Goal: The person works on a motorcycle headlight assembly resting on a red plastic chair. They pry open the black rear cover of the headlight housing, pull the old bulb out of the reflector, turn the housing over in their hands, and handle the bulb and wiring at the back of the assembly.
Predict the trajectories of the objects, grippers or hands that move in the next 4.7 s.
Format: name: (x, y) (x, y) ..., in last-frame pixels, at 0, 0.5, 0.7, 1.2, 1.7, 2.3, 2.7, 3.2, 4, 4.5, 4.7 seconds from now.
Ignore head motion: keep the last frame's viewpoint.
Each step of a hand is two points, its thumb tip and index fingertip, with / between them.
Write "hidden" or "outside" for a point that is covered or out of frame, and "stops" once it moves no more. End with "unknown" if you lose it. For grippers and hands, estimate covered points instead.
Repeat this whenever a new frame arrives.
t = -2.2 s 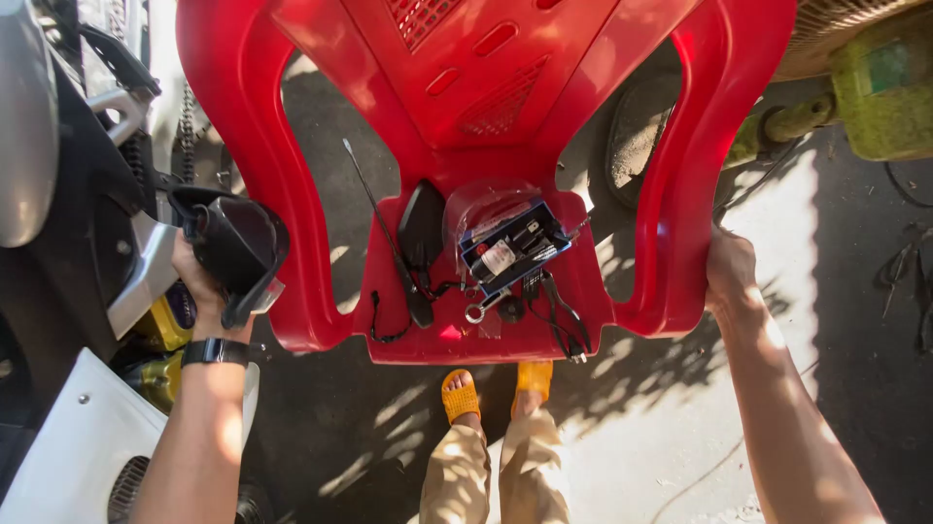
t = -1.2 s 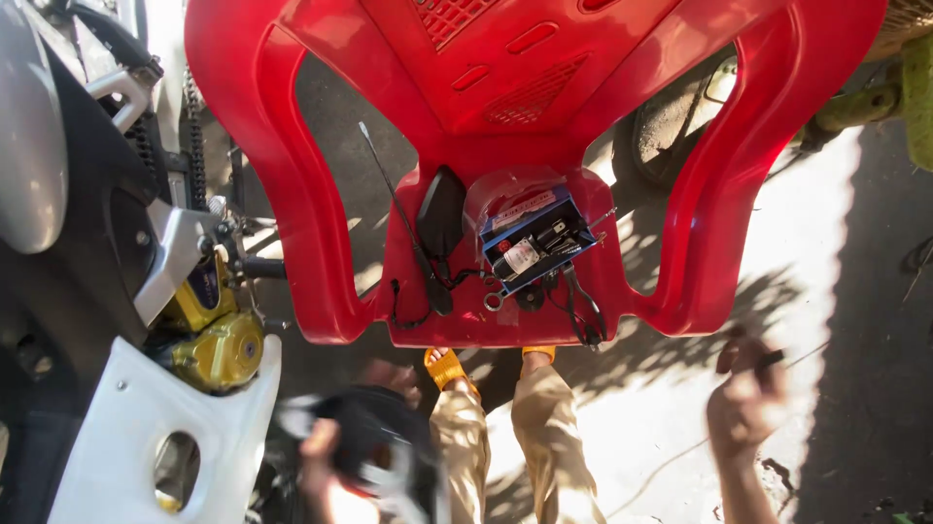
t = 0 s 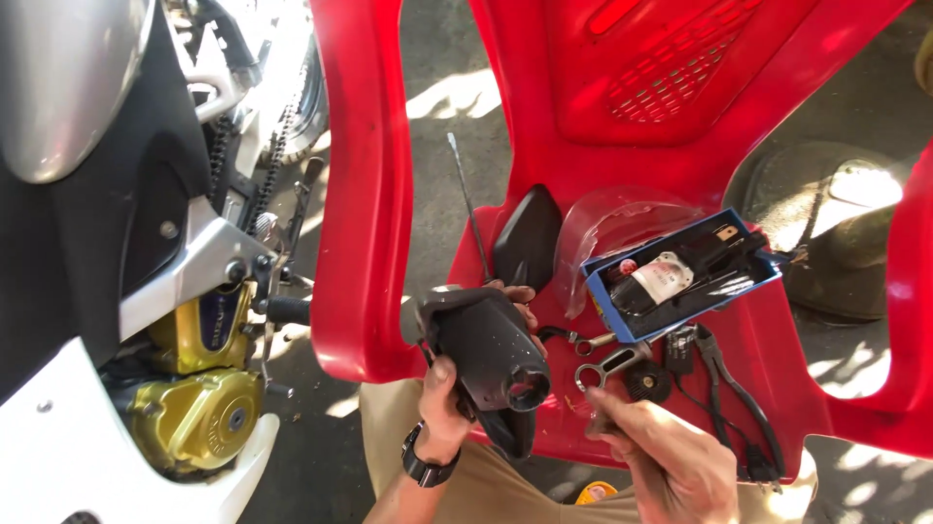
black and chrome headlight housing: (484, 357) (472, 372) (478, 379) (481, 388) (481, 388) (469, 383) (456, 371) (458, 397) (463, 425) (483, 432) (474, 429)
thin metal blade: (601, 419) (562, 428) (560, 431) (545, 442) (542, 436) (532, 429) (533, 417) (551, 450) (540, 460) (551, 468) (554, 467)
left hand: (445, 364)/(470, 338) (438, 386)/(460, 347) (455, 400)/(470, 360) (449, 391)/(508, 329) (457, 395)/(502, 331) (440, 397)/(487, 348) (431, 398)/(472, 311) (433, 430)/(454, 336) (451, 392)/(453, 372) (480, 400)/(482, 378) (465, 369)/(489, 367)
right hand: (613, 426)/(603, 397) (578, 444)/(578, 408) (591, 458)/(573, 419) (573, 467)/(569, 443) (552, 451)/(562, 430) (546, 447)/(555, 430) (541, 429)/(553, 409) (553, 461)/(567, 443) (574, 487)/(574, 470) (573, 495)/(581, 489) (587, 495)/(587, 479)

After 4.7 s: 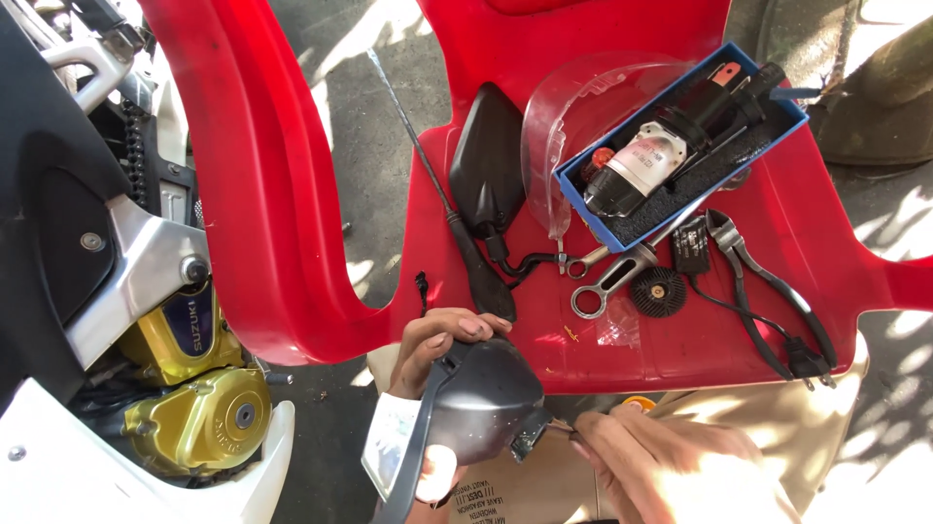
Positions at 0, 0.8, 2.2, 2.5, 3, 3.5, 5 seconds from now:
black and chrome headlight housing: (464, 408) (466, 395) (464, 391) (468, 389) (456, 391) (471, 397) (511, 376)
thin metal blade: (566, 429) (558, 418) (539, 433) (548, 428) (589, 415) (542, 473) (573, 490)
left hand: (443, 343)/(468, 336) (433, 426)/(443, 327) (432, 452)/(433, 353) (437, 450)/(435, 348) (410, 454)/(411, 343) (436, 450)/(452, 332) (493, 395)/(516, 305)
right hand: (608, 453)/(605, 437) (578, 446)/(577, 427) (544, 442)/(555, 473) (549, 425)/(568, 444) (591, 441)/(582, 444) (568, 476)/(540, 435) (596, 467)/(571, 416)

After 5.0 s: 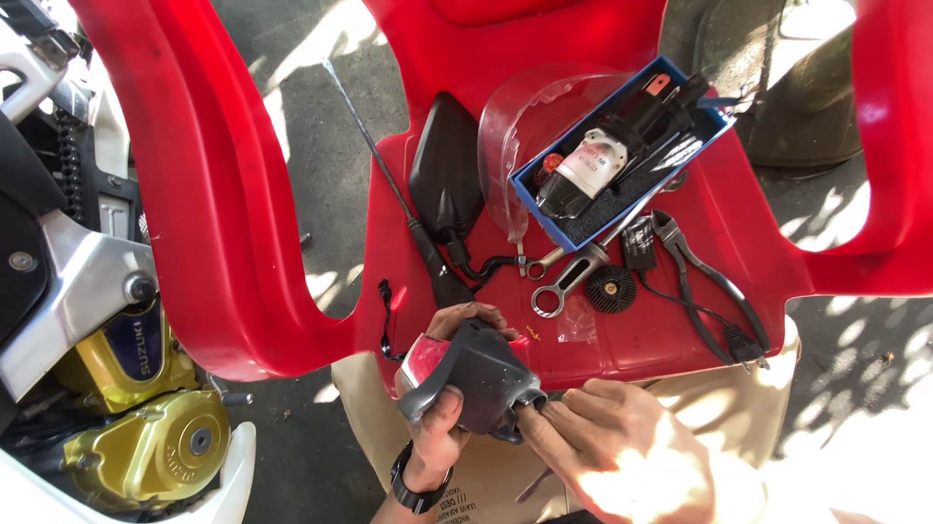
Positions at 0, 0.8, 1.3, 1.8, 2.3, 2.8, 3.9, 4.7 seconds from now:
black and chrome headlight housing: (471, 378) (437, 374) (439, 372) (437, 373) (420, 368) (424, 367) (382, 380) (408, 332)
thin metal blade: (536, 485) (524, 463) (513, 455) (538, 452) (547, 397) (535, 393) hidden hidden
left hand: (452, 398)/(475, 309) (406, 395)/(451, 299) (411, 395)/(456, 302) (412, 394)/(453, 301) (376, 397)/(420, 288) (367, 391)/(408, 291) (340, 413)/(351, 309) (277, 471)/(336, 330)
right hand: (558, 460)/(532, 413) (502, 439)/(490, 402) (503, 445)/(490, 408) (511, 416)/(508, 397) (526, 436)/(519, 367) (547, 407)/(550, 374) (597, 350)/(606, 331) (506, 417)/(471, 341)

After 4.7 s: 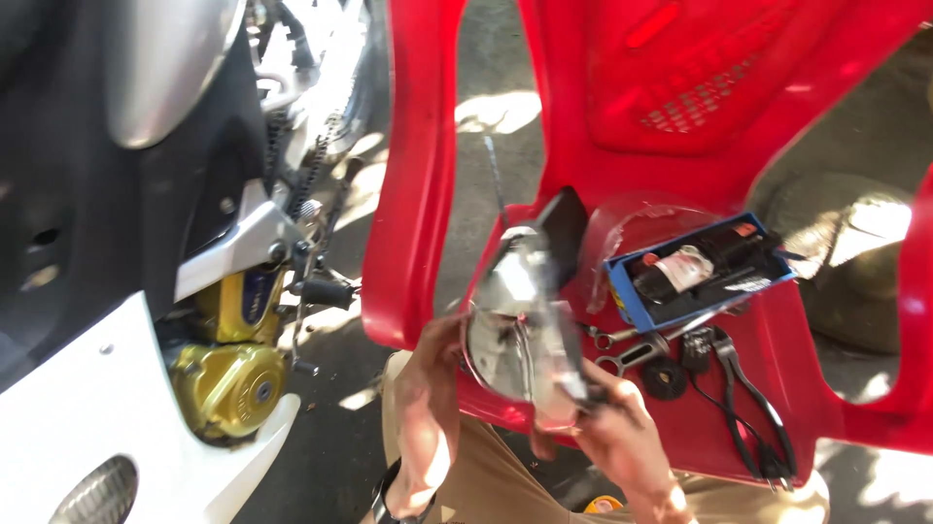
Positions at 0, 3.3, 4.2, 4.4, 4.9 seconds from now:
black and chrome headlight housing: (518, 327) (475, 389) (531, 377) (543, 379) (561, 393)
black and silver projector bulb: (690, 266) (719, 284) (663, 432) (643, 430) (631, 396)
left hand: (417, 386)/(462, 308) (397, 458)/(440, 427) (498, 333)/(540, 327) (508, 342)/(547, 344) (527, 356)/(555, 360)
right hand: (573, 422)/(549, 358) (713, 304)/(768, 286) (659, 456)/(691, 400) (644, 462)/(675, 402) (615, 433)/(636, 366)

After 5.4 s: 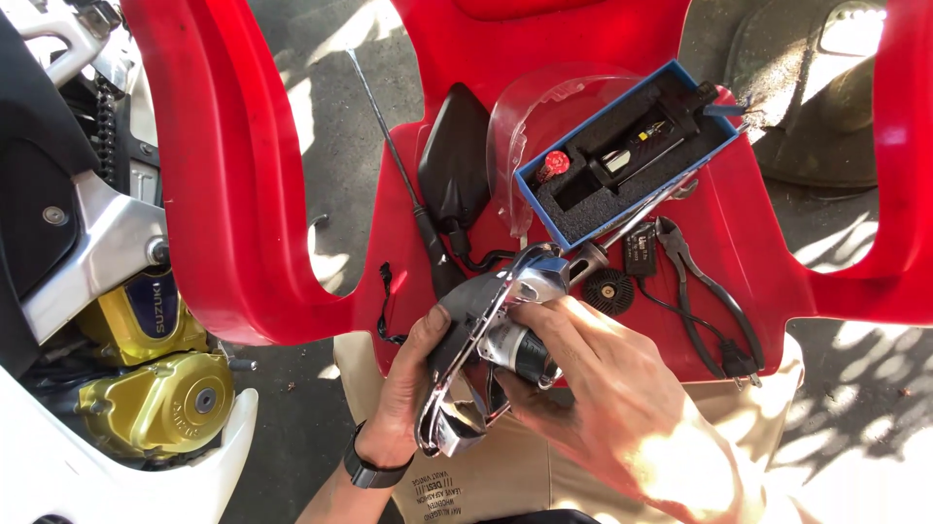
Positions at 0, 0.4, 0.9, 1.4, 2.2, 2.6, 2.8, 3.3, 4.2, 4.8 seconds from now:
black and chrome headlight housing: (484, 349) (482, 347) (476, 345) (483, 346) (477, 348) (479, 343) (484, 344) (486, 351) (514, 366) (546, 392)
black and silver projector bulb: (513, 346) (506, 338) (508, 335) (519, 342) (517, 342) (508, 344) (518, 352) (521, 352) (592, 393) hidden
left hand: (436, 314)/(487, 314) (430, 298)/(482, 299) (425, 288)/(500, 291) (441, 305)/(489, 326) (442, 303)/(477, 319) (445, 309)/(473, 311) (454, 322)/(472, 314) (455, 323)/(475, 325) (503, 414)/(505, 295) (536, 453)/(536, 322)
right hand: (505, 392)/(507, 303) (497, 393)/(504, 292) (505, 392)/(516, 292) (511, 387)/(518, 303) (497, 378)/(514, 307) (491, 373)/(511, 312) (495, 386)/(511, 316) (502, 386)/(517, 311) (545, 423)/(553, 339) (570, 414)/(598, 353)

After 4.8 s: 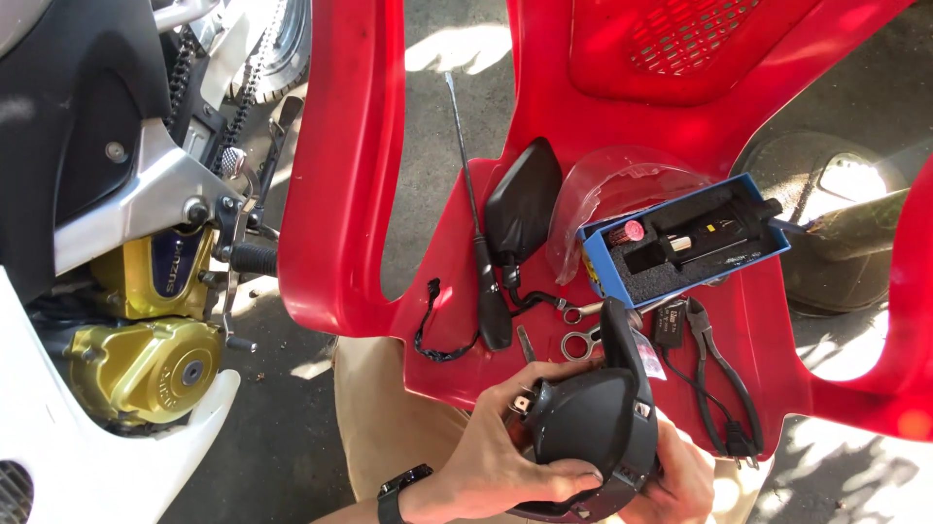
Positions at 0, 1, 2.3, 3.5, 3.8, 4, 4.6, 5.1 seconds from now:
black and chrome headlight housing: (586, 429) (538, 376) (503, 386) (491, 449) (422, 456) (415, 385) (390, 405) (415, 407)
black and silver projector bulb: hidden (548, 394) (510, 414) (559, 440) (475, 464) (469, 378) (440, 393) (460, 430)
left hand: (594, 482)/(597, 363) (483, 317)/(560, 326) (463, 319)/(508, 362) (428, 363)/(499, 407) (335, 437)/(485, 406) (353, 341)/(452, 338) (316, 361)/(449, 328) (364, 369)/(458, 372)
right hand: (591, 457)/(628, 403) (720, 499)/(721, 395) (612, 438)/(611, 324) (622, 468)/(595, 365) (544, 395)/(506, 291) (641, 322)/(643, 304) (561, 373)/(576, 362) (432, 458)/(451, 382)

